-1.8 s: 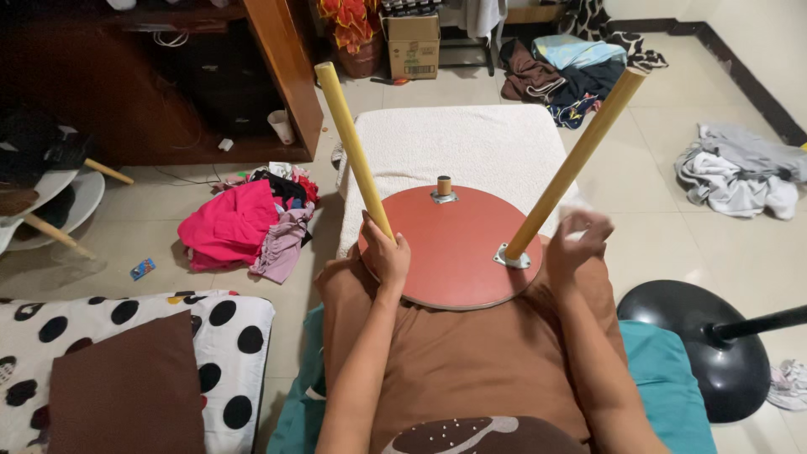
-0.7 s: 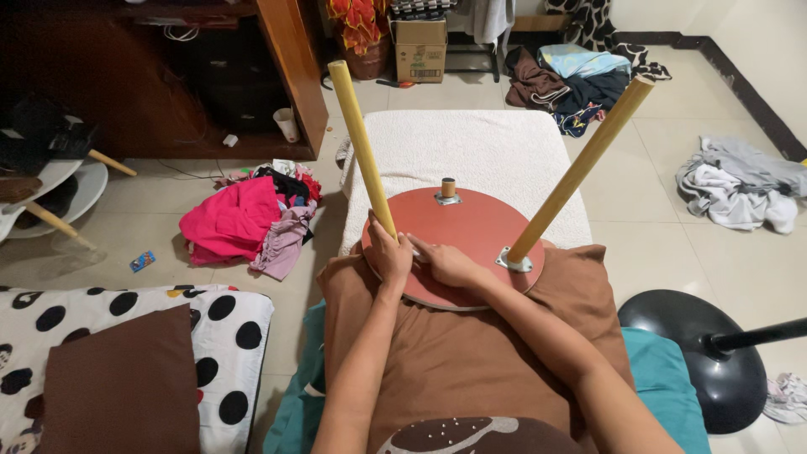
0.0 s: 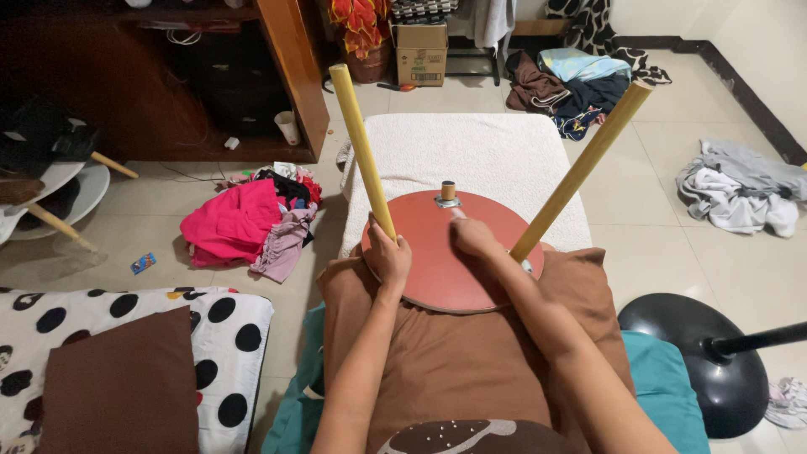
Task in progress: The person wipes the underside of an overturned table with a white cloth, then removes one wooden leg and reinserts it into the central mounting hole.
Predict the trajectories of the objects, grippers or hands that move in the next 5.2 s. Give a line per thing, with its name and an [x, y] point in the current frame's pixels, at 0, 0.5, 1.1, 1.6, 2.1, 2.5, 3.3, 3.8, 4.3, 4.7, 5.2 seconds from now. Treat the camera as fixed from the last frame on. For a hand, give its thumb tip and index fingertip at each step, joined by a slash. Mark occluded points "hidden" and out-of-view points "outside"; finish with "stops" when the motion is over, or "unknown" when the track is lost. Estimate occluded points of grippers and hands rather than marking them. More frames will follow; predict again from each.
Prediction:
small white cloth: [458, 216] [416, 220] [473, 214] [419, 253] [485, 245] [421, 266] [421, 245] [489, 208] [437, 222] [431, 255] [455, 256]
right hand: [460, 230]/[456, 229] [420, 234]/[412, 231] [469, 224]/[469, 226] [438, 271]/[417, 263] [484, 252]/[485, 261] [437, 282]/[424, 280] [431, 260]/[423, 259] [474, 222]/[477, 226] [443, 240]/[440, 245] [432, 266]/[428, 261] [458, 255]/[460, 258]

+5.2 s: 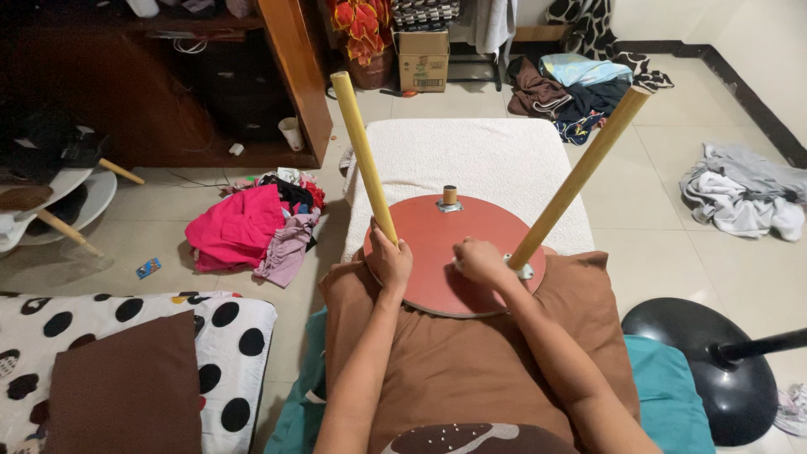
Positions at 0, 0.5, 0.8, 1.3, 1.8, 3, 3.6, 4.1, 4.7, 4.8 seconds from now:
small white cloth: [456, 259] [451, 255] [478, 254] [418, 251] [488, 214] [480, 232] [437, 255] [449, 244] [458, 271] [461, 274]
left hand: [400, 240]/[370, 218] [401, 240]/[371, 218] [402, 239]/[371, 218] [401, 239]/[372, 219] [401, 240]/[370, 218] [431, 252]/[439, 233] [428, 252]/[439, 238] [440, 260]/[447, 251] [456, 274]/[460, 264] [458, 274]/[456, 267]
right hand: [459, 257]/[462, 260] [443, 270]/[446, 270] [483, 252]/[482, 252] [428, 279]/[415, 274] [472, 231]/[472, 232] [473, 250]/[457, 240] [442, 281]/[432, 277] [449, 267]/[442, 263] [469, 274]/[460, 272] [474, 277]/[466, 273]

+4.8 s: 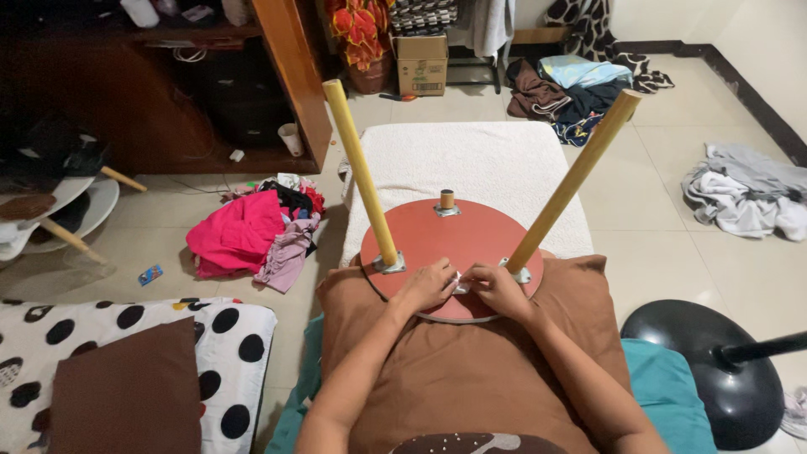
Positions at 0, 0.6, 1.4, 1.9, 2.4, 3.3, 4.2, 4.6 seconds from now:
small white cloth: [458, 282] [459, 243] [443, 226] [397, 215] [400, 228] [419, 252] [424, 257] [474, 284]
left hand: [455, 283]/[453, 276] [455, 239]/[454, 242] [463, 231]/[465, 228] [415, 227]/[399, 213] [429, 232]/[401, 220] [447, 265]/[426, 244] [455, 273]/[433, 247] [506, 316]/[499, 297]
right hand: [470, 286]/[463, 282] [488, 283]/[481, 280] [479, 288]/[482, 283] [485, 283]/[479, 282] [485, 283]/[480, 282] [497, 277]/[486, 269] [512, 258]/[505, 251] [513, 259]/[506, 252]

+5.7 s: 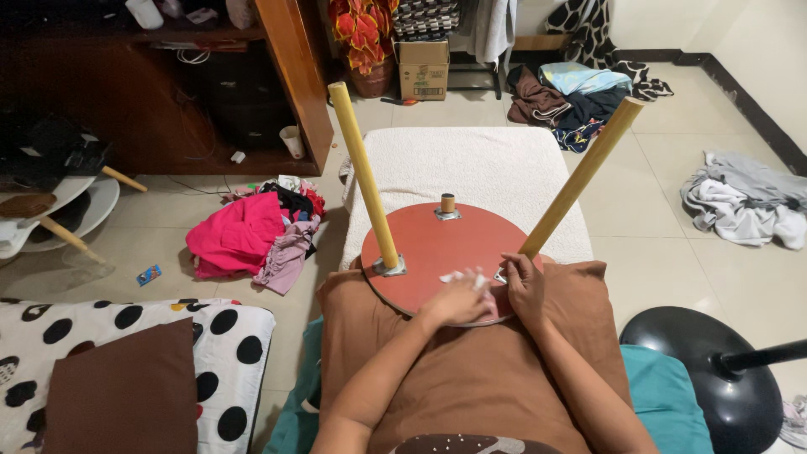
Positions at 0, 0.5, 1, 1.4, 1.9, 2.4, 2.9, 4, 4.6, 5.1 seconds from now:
small white cloth: [462, 279] [435, 268] [446, 272] [435, 266] [438, 267] [468, 280] [425, 261] [466, 282] stops
left hand: [494, 304]/[488, 287] [470, 290]/[458, 269] [475, 288]/[467, 274] [466, 286]/[453, 273] [466, 280]/[455, 269] [495, 309]/[483, 295] [458, 277]/[439, 255] [485, 304]/[484, 282] stops
right hand: [510, 262]/[503, 255] [509, 262]/[502, 255] [505, 265]/[497, 258] [504, 264]/[496, 258] [504, 264]/[496, 259] [503, 264]/[496, 259] [503, 265]/[495, 259] [634, 416]/[529, 410] [627, 439]/[545, 404] [644, 450]/[606, 397]

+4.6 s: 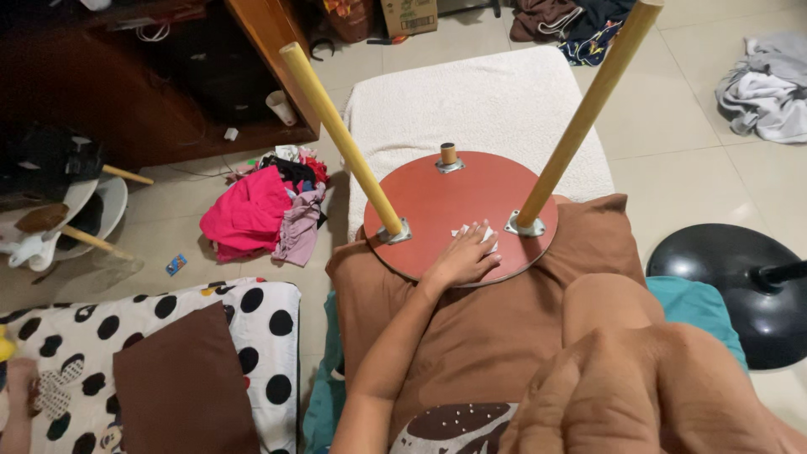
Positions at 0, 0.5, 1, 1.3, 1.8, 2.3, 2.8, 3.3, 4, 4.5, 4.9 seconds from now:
small white cloth: [474, 235] [470, 236] [472, 238] [453, 235] [471, 210] [430, 244] [468, 200] [411, 230] [476, 169] [398, 192] [407, 180]
left hand: [497, 259]/[495, 235] [494, 261]/[492, 235] [470, 250]/[475, 231] [451, 244]/[447, 210] [415, 228]/[407, 203] [388, 215]/[364, 205] [393, 217]/[369, 204] [393, 218]/[372, 204] [394, 220]/[376, 203] stops
right hand: outside outside [454, 257]/[439, 218] [461, 244]/[444, 213] [481, 215]/[468, 208] [437, 248]/[437, 251] [476, 202]/[477, 205] [425, 237]/[417, 239] [475, 180]/[476, 178] [399, 205]/[391, 205] [409, 191]/[402, 190]

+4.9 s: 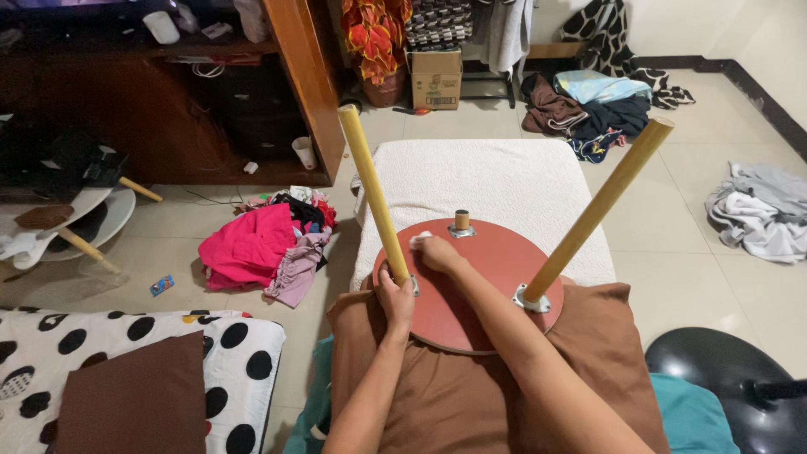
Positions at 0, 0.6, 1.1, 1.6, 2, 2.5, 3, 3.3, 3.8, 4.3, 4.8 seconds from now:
small white cloth: [420, 238] [455, 232] [504, 238] [450, 248] [426, 264] [492, 246] [443, 271] [425, 296] [490, 264] [436, 300] [492, 278]
right hand: [421, 249]/[413, 247] [453, 242]/[451, 243] [483, 247]/[484, 248] [452, 259]/[450, 260] [429, 272]/[427, 268] [492, 252]/[493, 254] [453, 278]/[443, 278] [436, 304]/[426, 301] [495, 268]/[495, 268] [443, 303]/[436, 305] [499, 279]/[500, 280]

